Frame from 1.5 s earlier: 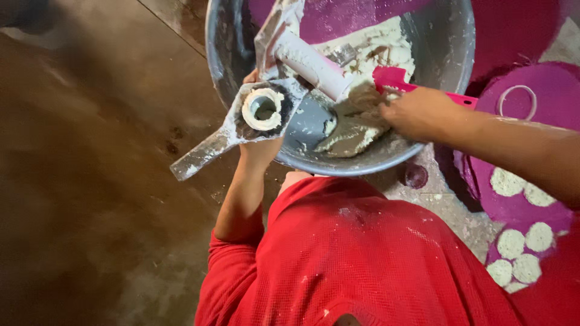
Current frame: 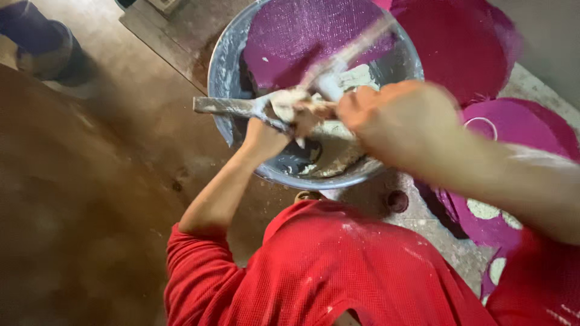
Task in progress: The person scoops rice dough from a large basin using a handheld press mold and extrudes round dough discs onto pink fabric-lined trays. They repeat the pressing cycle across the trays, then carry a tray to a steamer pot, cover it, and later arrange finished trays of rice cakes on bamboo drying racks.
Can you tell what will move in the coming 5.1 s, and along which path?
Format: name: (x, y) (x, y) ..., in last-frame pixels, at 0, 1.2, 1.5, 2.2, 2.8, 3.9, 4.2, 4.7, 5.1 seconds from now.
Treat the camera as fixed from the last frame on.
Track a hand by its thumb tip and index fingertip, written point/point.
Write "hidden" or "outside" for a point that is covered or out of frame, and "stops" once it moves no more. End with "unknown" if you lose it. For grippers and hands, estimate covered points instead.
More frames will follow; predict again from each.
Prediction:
hinged dough press with brass cylinder: (292, 104) (296, 118) (293, 108) (270, 75) (238, 44) (479, 258) (518, 251) (553, 284) (554, 276)
flat wooden spatula: (322, 108) (333, 129) (331, 118) (306, 122) (320, 127) (311, 150) stops
round magenta mesh tray liner: (517, 168) (517, 168) (517, 168) (517, 168) (517, 168) (517, 168) (517, 168) (476, 181) (473, 189)
left hand: (301, 123)/(301, 104) (307, 125)/(305, 94) (308, 117)/(297, 75) (282, 85)/(261, 45) (262, 71)/(251, 49) (461, 265)/(488, 257) (466, 215)/(499, 192) (405, 160)/(406, 158) (397, 205)/(381, 183)
right hand: (359, 112)/(356, 105) (367, 129)/(358, 124) (377, 127)/(366, 118) (329, 133)/(321, 115) (343, 140)/(334, 122) (503, 318)/(540, 261) outside/(541, 253) outside/(507, 275) outside/(513, 291)

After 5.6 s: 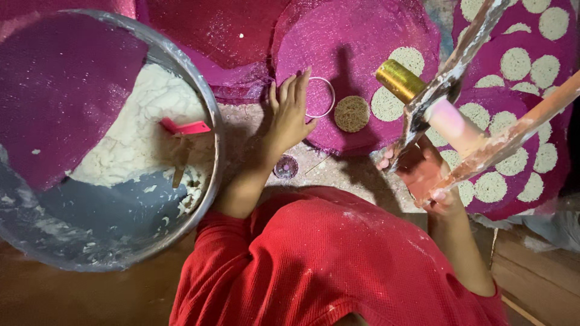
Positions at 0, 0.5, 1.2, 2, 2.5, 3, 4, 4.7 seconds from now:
hinged dough press with brass cylinder: (449, 122) (361, 130) (355, 73) (341, 57) (351, 62) (341, 59) (517, 88) (519, 93)
thin white plastic ring: (315, 97) (327, 96) (327, 96) (327, 96) (327, 96) (327, 96) (327, 96) (346, 90)
round magenta mesh tray liner: (355, 77) (355, 77) (355, 77) (355, 77) (355, 77) (355, 77) (366, 61) (372, 42)
left hand: (319, 121)/(304, 69) (281, 54)/(333, 17) (266, 19)/(283, 7) outside (273, 7)/(288, 8) outside (294, 70)/(296, 69) (348, 116)/(342, 57)
right hand: (439, 194)/(424, 154) (411, 163)/(380, 163) (404, 84)/(398, 113) (379, 75)/(382, 103) (384, 74)/(386, 105) (380, 80)/(369, 90) (530, 141)/(498, 100) (527, 146)/(483, 111)

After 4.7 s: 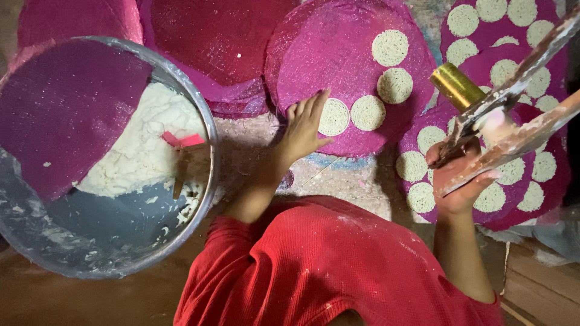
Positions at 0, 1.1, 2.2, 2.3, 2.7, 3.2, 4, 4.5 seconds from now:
hinged dough press with brass cylinder: (491, 125) (319, 64) (313, 68) (318, 59) (310, 55) (399, 48) (423, 135) (295, 265)
thin white plastic ring: (331, 117) (304, 86) (304, 86) (304, 86) (304, 86) (307, 88) (351, 66) (351, 66)
left hand: (334, 142)/(325, 87) (228, 21)/(250, 23) (243, 30)/(257, 36) (245, 27)/(259, 30) (236, 18)/(252, 24) (306, 111)/(300, 58) (396, 148)/(411, 129) (279, 238)/(291, 213)
right hand: (501, 178)/(460, 140) (352, 72)/(366, 99) (339, 69)/(357, 92) (343, 63)/(363, 85) (336, 62)/(351, 77) (420, 80)/(408, 99) (429, 176)/(435, 165) (330, 269)/(333, 232)

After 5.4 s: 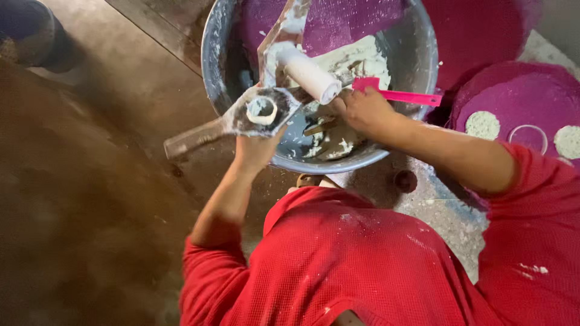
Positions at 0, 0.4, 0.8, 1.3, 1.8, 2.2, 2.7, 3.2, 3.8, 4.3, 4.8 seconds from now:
hinged dough press with brass cylinder: (267, 98) (266, 114) (266, 114) (309, 123) (286, 93) (307, 93) (302, 78) (277, 57) (296, 43) (331, 59) (460, 217)
flat wooden spatula: (324, 125) (385, 138) (337, 160) (367, 118) (343, 95) (341, 107) (351, 93) (365, 61) (335, 63) (325, 89) (317, 110)
left hand: (286, 120)/(273, 94) (289, 122)/(269, 97) (291, 122)/(271, 96) (313, 121)/(305, 90) (317, 111)/(306, 79) (331, 110)/(320, 66) (322, 92)/(312, 49) (306, 65)/(296, 35) (306, 61)/(293, 30) (322, 102)/(322, 83) (436, 220)/(456, 203)
right hand: (348, 110)/(339, 98) (403, 134)/(411, 135) (347, 163)/(359, 164) (391, 122)/(385, 120) (416, 108)/(395, 95) (392, 109)/(381, 100) (415, 92)/(409, 88) (405, 85)/(398, 67) (360, 84)/(354, 59) (390, 97)/(394, 51) (512, 260)/(512, 243)

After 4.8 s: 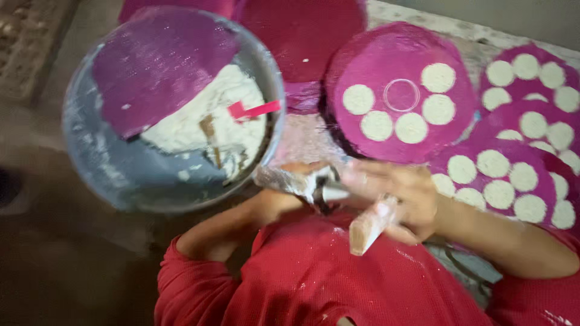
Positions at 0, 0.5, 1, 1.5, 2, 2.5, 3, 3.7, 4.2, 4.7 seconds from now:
hinged dough press with brass cylinder: (333, 192) (434, 144) (544, 115) (436, 130) (456, 74) (431, 72) (429, 64) (437, 69) (491, 86) (557, 144)
thin white plastic ring: (401, 95) (401, 95) (412, 97) (411, 96) (409, 96) (409, 96) (409, 96) (409, 96) (410, 95) (402, 65)
left hand: (328, 201)/(336, 178) (415, 147)/(433, 125) (392, 115)/(401, 110) (406, 40)/(449, 32) (409, 23)/(417, 12) (380, 20)/(391, 22) (390, 8)/(396, 15) (391, 17)/(402, 17) (406, 105)/(415, 64) (401, 87)/(398, 42)
right hand: (376, 213)/(363, 200) (480, 198)/(472, 131) (500, 175)/(515, 138) (481, 155)/(432, 173) (492, 96)/(478, 126) (461, 84)/(451, 125) (455, 80)/(453, 109) (458, 86)/(457, 114) (501, 126)/(469, 126) (553, 175)/(518, 164)

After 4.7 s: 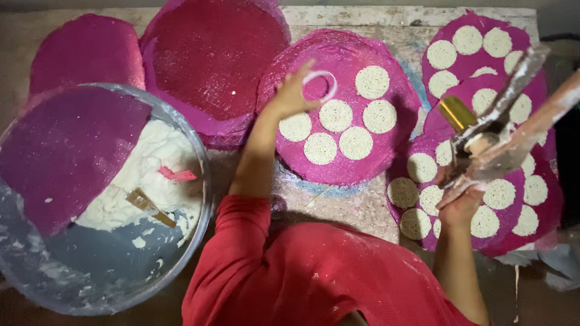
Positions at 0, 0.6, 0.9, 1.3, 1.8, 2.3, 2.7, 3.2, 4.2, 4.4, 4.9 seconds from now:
hinged dough press with brass cylinder: (488, 145) (456, 130) (444, 135) (445, 142) (370, 117) (301, 110) (314, 108) (300, 112) (351, 92) (404, 105) (343, 178)
thin white plastic ring: (319, 87) (292, 115) (292, 115) (299, 119) (306, 124) (306, 124) (306, 124) (306, 124) (307, 124) (305, 121) (295, 82)
left hand: (324, 109)/(310, 61) (268, 142)/(267, 136) (280, 157)/(256, 142) (292, 141)/(291, 90) (307, 107)/(299, 70) (218, 76)/(237, 84) (245, 75)/(256, 85) (237, 76)/(245, 84) (305, 144)/(298, 104) (306, 139)/(295, 88) (344, 194)/(354, 138)
right hand: (487, 181)/(456, 168) (461, 169)/(436, 154) (447, 178)/(425, 155) (448, 187)/(425, 161) (396, 158)/(380, 165) (326, 116)/(348, 134) (335, 113)/(361, 128) (325, 114)/(345, 132) (381, 120)/(367, 125) (424, 143)/(397, 144) (384, 205)/(392, 194)

